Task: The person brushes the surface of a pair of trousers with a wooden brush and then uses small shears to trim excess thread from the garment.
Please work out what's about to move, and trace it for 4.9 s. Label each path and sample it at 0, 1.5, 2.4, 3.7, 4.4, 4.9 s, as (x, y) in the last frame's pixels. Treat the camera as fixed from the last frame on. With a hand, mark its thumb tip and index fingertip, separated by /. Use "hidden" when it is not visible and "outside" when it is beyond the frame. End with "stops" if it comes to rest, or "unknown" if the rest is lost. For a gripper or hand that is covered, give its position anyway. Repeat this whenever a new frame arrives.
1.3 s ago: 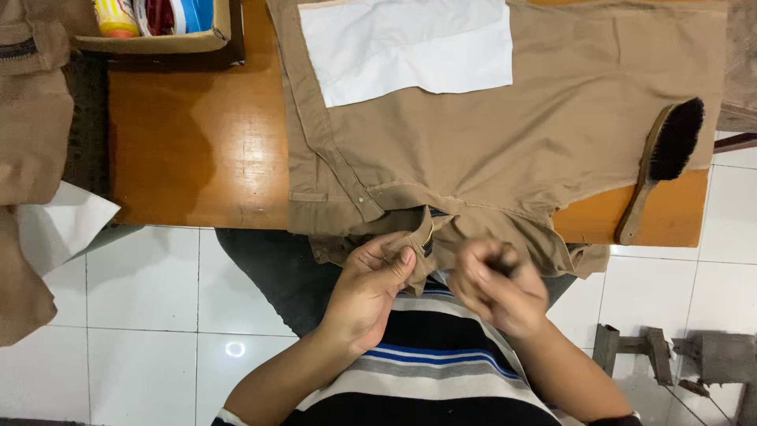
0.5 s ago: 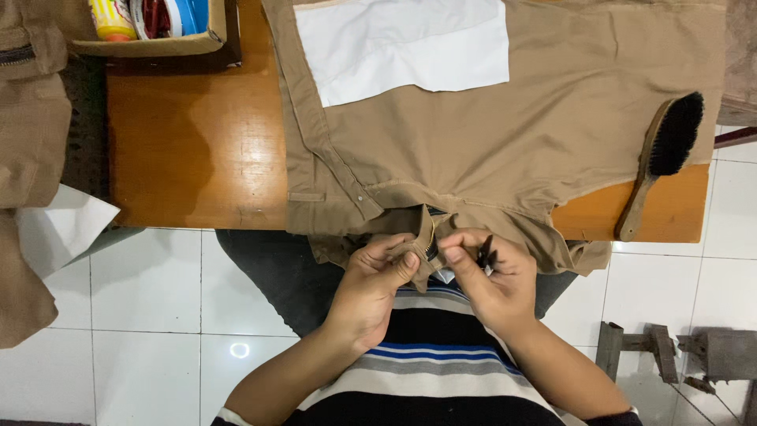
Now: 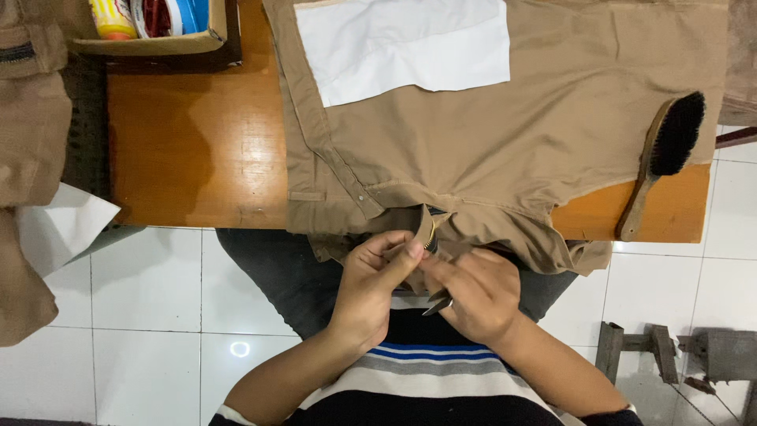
small black thread shears: (440, 304) (441, 282) (447, 278) (446, 270) (460, 278) (447, 274)
left hand: (418, 251)/(417, 239) (415, 261)/(415, 251) (411, 258)/(413, 250) (417, 254)/(423, 262) stops
right hand: (426, 264)/(424, 258) (438, 292)/(445, 279) (445, 289)/(451, 273) (453, 272)/(446, 260) (458, 275)/(449, 265) (447, 275)/(442, 263)

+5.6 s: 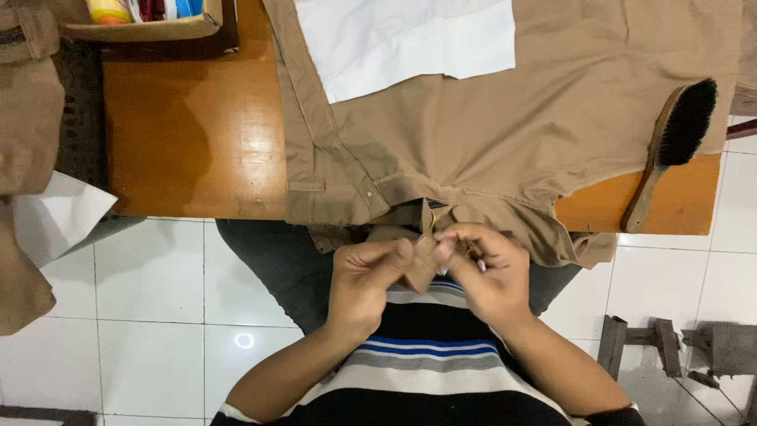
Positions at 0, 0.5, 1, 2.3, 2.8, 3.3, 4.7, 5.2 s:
tan trousers with white pocket lining: (474, 127) (478, 127) (484, 125) (490, 126) (489, 130) (499, 133) stops
small black thread shears: (475, 256) (477, 241) (500, 280) (508, 286) (514, 264) (511, 290) (519, 278) (525, 280)
left hand: (414, 241)/(422, 250) (426, 258)/(420, 237) (430, 262)/(423, 248) (456, 260)/(460, 233) (456, 243)/(458, 216) (475, 262)/(475, 253) (482, 272)/(481, 253) (481, 263)/(482, 247)
right hand: (437, 245)/(445, 237) (438, 233)/(439, 230) (463, 257)/(464, 257) (479, 262)/(476, 260) (493, 255)/(484, 255) (500, 293)/(517, 266) (486, 267)/(490, 256) (502, 262)/(498, 257)

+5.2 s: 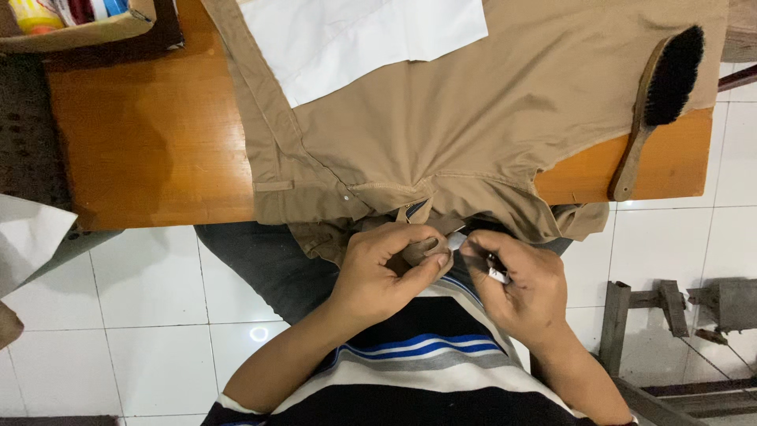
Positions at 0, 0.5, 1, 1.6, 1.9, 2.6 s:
small black thread shears: (493, 267) (494, 262) (496, 262) (449, 252) (447, 247) (459, 243)
left hand: (444, 254)/(444, 238) (442, 251)/(445, 232) (438, 250)/(444, 229) (408, 241)/(427, 214) (386, 239)/(390, 213) (401, 246)/(397, 236)
right hand: (469, 250)/(465, 245) (469, 245)/(461, 237) (465, 250)/(461, 250) (423, 253)/(419, 222) (409, 250)/(416, 239) (427, 234)/(425, 230)

